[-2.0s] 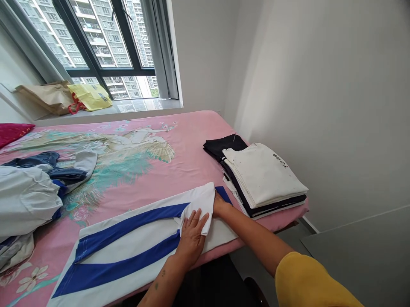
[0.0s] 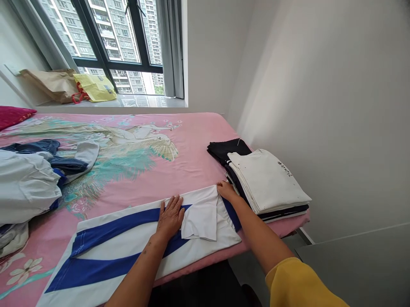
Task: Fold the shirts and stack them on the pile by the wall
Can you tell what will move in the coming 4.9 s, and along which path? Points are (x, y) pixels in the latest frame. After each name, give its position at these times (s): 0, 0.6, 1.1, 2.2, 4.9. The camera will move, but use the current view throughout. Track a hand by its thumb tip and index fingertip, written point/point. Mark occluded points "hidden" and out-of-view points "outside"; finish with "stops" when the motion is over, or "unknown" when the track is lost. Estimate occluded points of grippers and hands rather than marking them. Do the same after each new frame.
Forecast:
white polo shirt with blue collar: (146, 238) (141, 244) (143, 245) (161, 246) (194, 224)
left hand: (183, 209)/(183, 198) (183, 209)/(183, 198) (177, 233)/(182, 218) (58, 292)/(49, 301) (213, 212)/(208, 199)
right hand: (218, 186)/(217, 186) (203, 193)/(201, 186) (198, 208)/(191, 202) (159, 254)/(160, 233) unknown

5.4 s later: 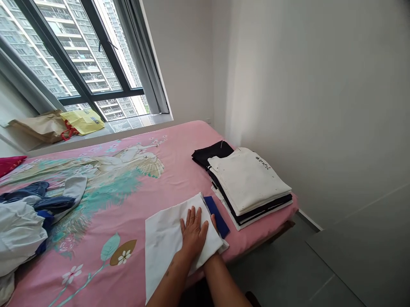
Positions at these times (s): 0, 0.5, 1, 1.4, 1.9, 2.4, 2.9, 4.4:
white polo shirt with blue collar: (183, 239) (184, 239) (183, 236) (183, 243) (181, 243) (183, 246) (184, 244) (168, 237)
left hand: (204, 222)/(200, 209) (200, 220)/(199, 208) (210, 225)/(202, 208) (189, 241)/(186, 225) (186, 252)/(181, 229) (181, 249)/(180, 228) (134, 250)/(133, 240) (126, 269)/(132, 265)

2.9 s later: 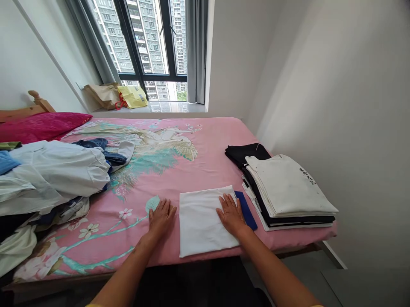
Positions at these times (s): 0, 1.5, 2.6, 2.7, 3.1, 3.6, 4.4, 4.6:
white polo shirt with blue collar: (211, 220) (206, 208) (192, 225) stops
left hand: (173, 209)/(171, 201) (178, 218)/(181, 217) (151, 279)/(166, 269) (151, 275)/(165, 265) (180, 253)/(178, 234) (184, 232)/(188, 217) (177, 204)/(176, 194) (177, 204)/(175, 194)
right hand: (218, 209)/(220, 198) (203, 182)/(199, 181) (234, 231)/(223, 231) (236, 233)/(226, 233) (215, 264)/(217, 240) (201, 235)/(197, 220) (198, 202)/(196, 193) (198, 202)/(197, 191)

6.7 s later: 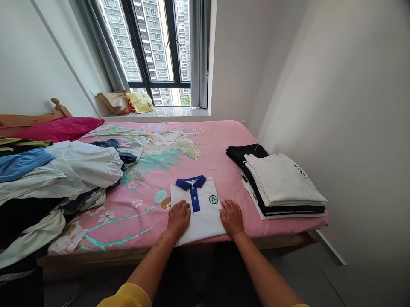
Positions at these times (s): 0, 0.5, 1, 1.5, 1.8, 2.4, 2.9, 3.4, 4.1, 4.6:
left hand: (187, 210)/(190, 207) (194, 216)/(193, 203) (167, 245)/(166, 232) (172, 242)/(172, 244) (174, 240)/(170, 247) (175, 244)/(171, 251) (175, 244)/(174, 246) (174, 244)/(174, 245) (178, 240)/(179, 247) (186, 225)/(186, 213)
right hand: (222, 210)/(221, 202) (203, 212)/(202, 202) (236, 231)/(233, 219) (227, 225)/(226, 228) (224, 226)/(226, 230) (230, 235)/(227, 233) (230, 234)/(227, 233) (234, 232)/(230, 231) (229, 228)/(231, 237) (211, 223)/(212, 208)

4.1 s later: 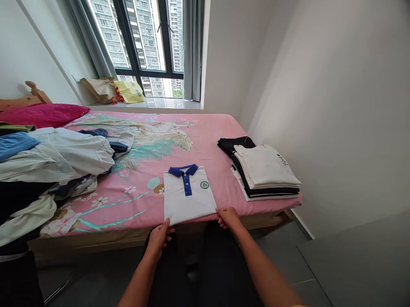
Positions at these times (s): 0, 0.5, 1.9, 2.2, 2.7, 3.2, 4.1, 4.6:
left hand: (171, 218)/(172, 226) (178, 206)/(178, 196) (178, 185)/(177, 177) (172, 181)/(171, 175) (172, 180)/(168, 174) (171, 181)/(170, 177) (170, 180)/(166, 174) (176, 187)/(173, 179)
right hand: (217, 208)/(218, 216) (201, 204)/(202, 192) (192, 184)/(192, 177) (195, 179)/(193, 174) (196, 175)/(198, 169) (197, 175)/(196, 171) (199, 174)/(197, 170) (195, 184)/(196, 177)

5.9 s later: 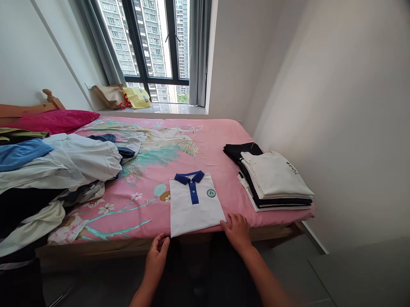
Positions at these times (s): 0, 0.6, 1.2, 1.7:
white polo shirt with blue collar: (195, 206) (194, 205) (193, 199) (233, 176)
left hand: (168, 237)/(165, 233) (175, 214)/(176, 214) (180, 193)/(180, 190) (220, 165)/(214, 159)
right hand: (224, 220)/(229, 215) (212, 200)/(213, 203) (208, 190)/(205, 187) (257, 157)/(249, 153)

